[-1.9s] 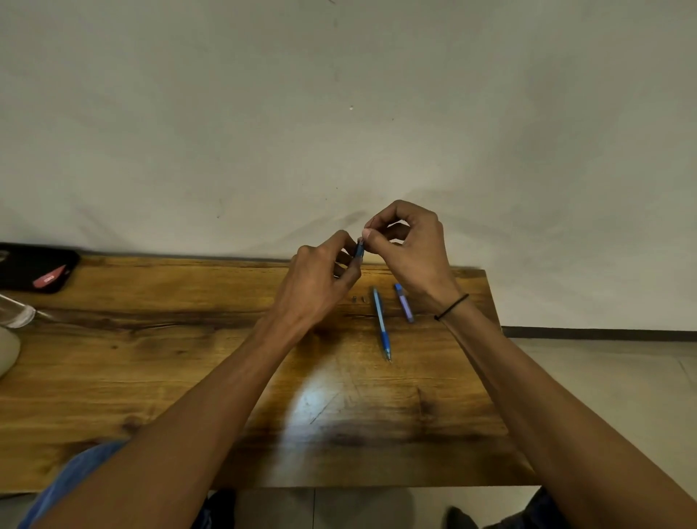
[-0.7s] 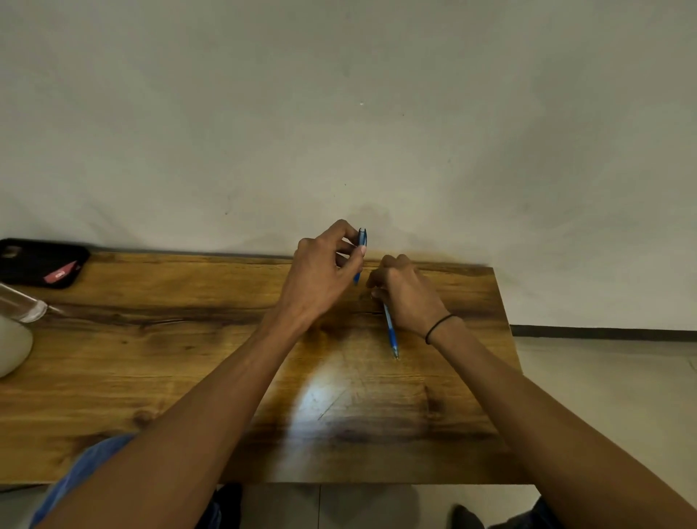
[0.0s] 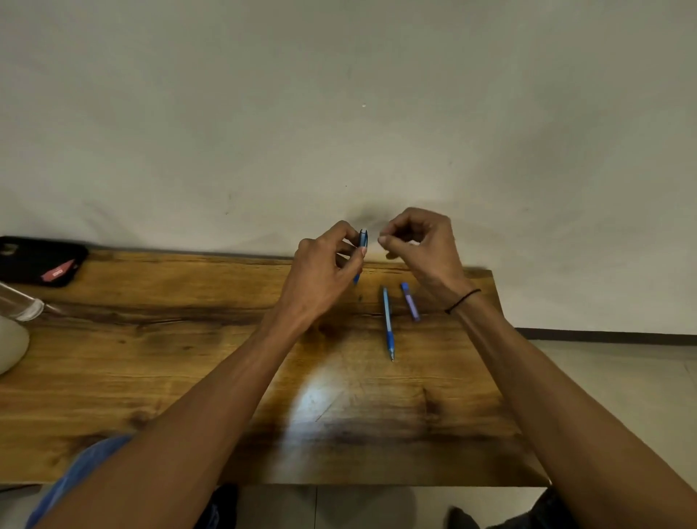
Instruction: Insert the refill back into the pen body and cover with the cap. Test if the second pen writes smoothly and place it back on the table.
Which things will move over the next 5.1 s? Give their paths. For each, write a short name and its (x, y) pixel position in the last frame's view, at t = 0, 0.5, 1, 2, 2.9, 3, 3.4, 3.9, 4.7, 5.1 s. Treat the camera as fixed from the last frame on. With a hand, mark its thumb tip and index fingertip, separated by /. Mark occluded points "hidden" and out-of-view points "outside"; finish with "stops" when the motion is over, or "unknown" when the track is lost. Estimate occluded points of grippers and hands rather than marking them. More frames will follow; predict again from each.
blue click pen: (360, 256) (365, 255) (364, 259) (360, 252) (361, 252) (362, 252) (363, 256) (367, 254) (442, 181) (456, 149)
small clear pen cap: (360, 299) hidden hidden hidden (373, 226) (371, 232) (371, 236) hidden hidden hidden
left hand: (362, 247)/(359, 241) (366, 251)/(363, 243) (365, 256)/(363, 245) (363, 249)/(359, 243) (361, 250)/(359, 241) (362, 250)/(359, 241) (364, 253)/(360, 243) (368, 248)/(364, 240) (329, 196)/(343, 209) (331, 181)/(349, 197)
right hand: (384, 239)/(386, 238) (376, 230)/(377, 228) (377, 235)/(378, 233) (382, 281)/(367, 274) (384, 221)/(375, 220) (382, 227)/(372, 226) (382, 231)/(370, 232) (378, 231)/(373, 230) (481, 98)/(445, 151) (500, 57)/(473, 112)

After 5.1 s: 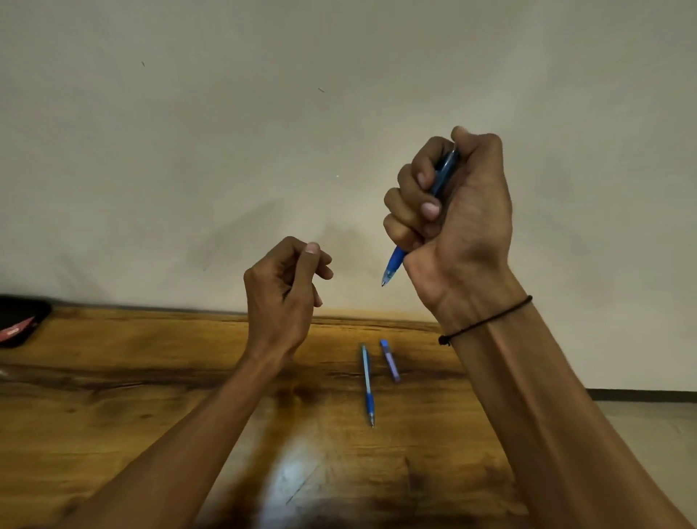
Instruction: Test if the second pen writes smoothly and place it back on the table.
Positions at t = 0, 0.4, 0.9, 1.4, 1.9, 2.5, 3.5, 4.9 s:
blue click pen: (420, 216) (422, 215) (425, 214) (430, 212) (427, 215) (430, 214) (431, 213) (372, 275)
left hand: (307, 241)/(325, 256) (300, 237)/(322, 253) (305, 241)/(326, 258) (309, 242)/(324, 257) (310, 241)/(326, 257) (311, 242)/(326, 259) (310, 245)/(325, 260) (350, 272)/(358, 281)
right hand: (453, 141)/(432, 185) (448, 131)/(428, 180) (452, 131)/(431, 176) (460, 129)/(446, 180) (456, 135)/(447, 182) (460, 135)/(454, 182) (463, 134)/(452, 180) (378, 238)/(361, 237)

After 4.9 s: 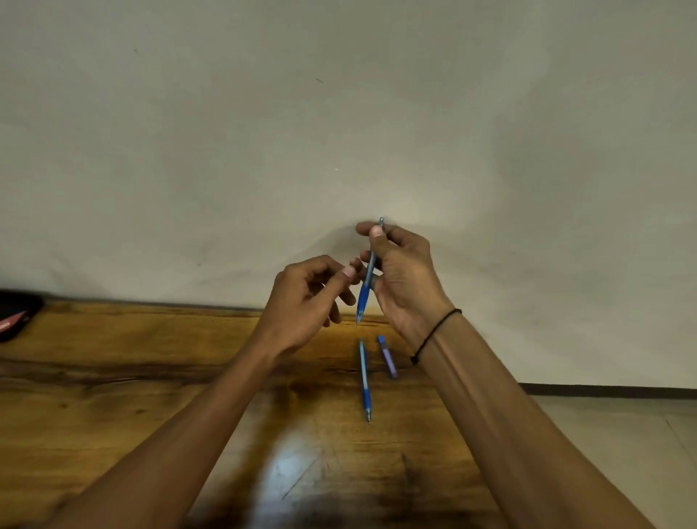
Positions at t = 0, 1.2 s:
blue click pen: (370, 270) (337, 378)
left hand: (348, 267)/(356, 276) (318, 346)/(309, 344)
right hand: (376, 232)/(359, 232) (336, 348)/(345, 349)

